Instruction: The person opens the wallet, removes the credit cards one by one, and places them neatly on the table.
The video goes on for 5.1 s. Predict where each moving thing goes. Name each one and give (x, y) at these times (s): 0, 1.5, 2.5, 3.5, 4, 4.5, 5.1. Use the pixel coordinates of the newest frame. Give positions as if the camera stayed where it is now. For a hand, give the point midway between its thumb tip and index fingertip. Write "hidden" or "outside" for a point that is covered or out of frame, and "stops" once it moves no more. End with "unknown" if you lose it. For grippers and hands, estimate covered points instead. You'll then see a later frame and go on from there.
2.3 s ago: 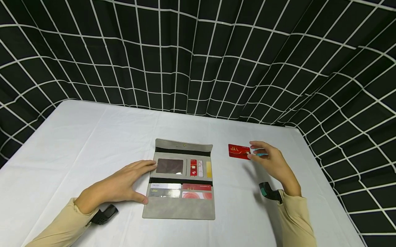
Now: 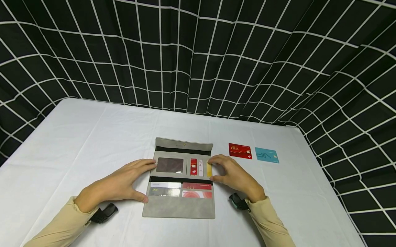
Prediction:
yellow card: (209, 169) (210, 169) (211, 169) (215, 169) (216, 169) (218, 169) (221, 168)
right hand: (212, 171) (213, 173) (216, 172) (219, 170) (219, 169) (223, 168) (229, 166)

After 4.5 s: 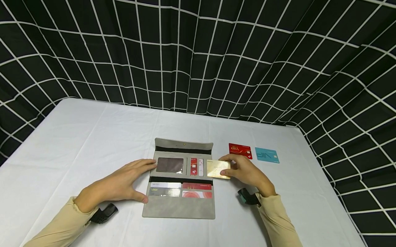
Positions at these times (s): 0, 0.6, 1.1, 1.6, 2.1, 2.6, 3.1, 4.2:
yellow card: (218, 169) (221, 169) (229, 163) (238, 161) (243, 157) (251, 156) (262, 155) (283, 155)
right hand: (223, 168) (229, 166) (237, 160) (246, 157) (251, 154) (260, 152) (271, 151) (293, 149)

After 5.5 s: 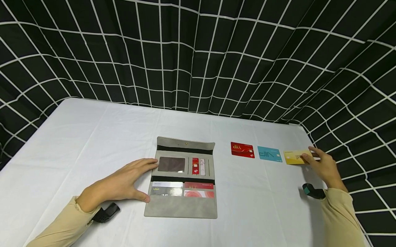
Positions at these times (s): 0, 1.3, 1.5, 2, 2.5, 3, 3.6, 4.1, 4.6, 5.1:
right hand: (311, 151) (299, 152) (297, 152) (290, 149) (274, 147) (257, 150) (241, 152) (229, 154) (219, 158) (205, 164)

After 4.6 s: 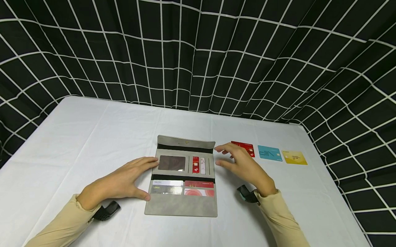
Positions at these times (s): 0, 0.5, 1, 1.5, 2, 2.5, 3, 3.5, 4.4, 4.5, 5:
red VIP card: (196, 165) (196, 165) (196, 165) (196, 165) (198, 166) (200, 166) (202, 166) (203, 166) (206, 167) stops
right hand: (219, 157) (206, 163) (200, 166) (200, 169) (203, 170) (209, 170) (209, 169) (210, 166) (213, 166) (213, 165) (217, 162)

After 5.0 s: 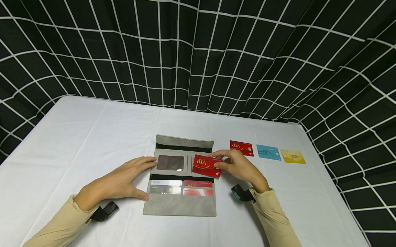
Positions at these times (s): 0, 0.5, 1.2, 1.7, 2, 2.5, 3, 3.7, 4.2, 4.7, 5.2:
red VIP card: (207, 166) (219, 164) (232, 163) (239, 164) (242, 165) stops
right hand: (216, 162) (227, 159) (241, 159) (247, 159) (249, 160) (251, 161) (253, 161) (256, 159) (249, 158) (242, 155) (232, 155)

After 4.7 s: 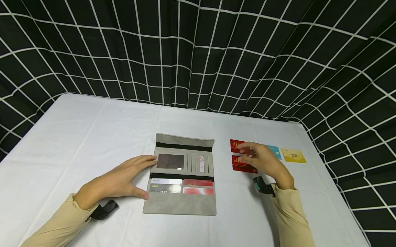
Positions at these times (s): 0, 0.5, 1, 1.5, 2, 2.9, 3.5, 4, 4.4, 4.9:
right hand: (242, 154) (232, 154) (220, 157) (209, 165) (206, 166) (205, 168) (205, 169) (211, 164) (206, 167) (206, 170)

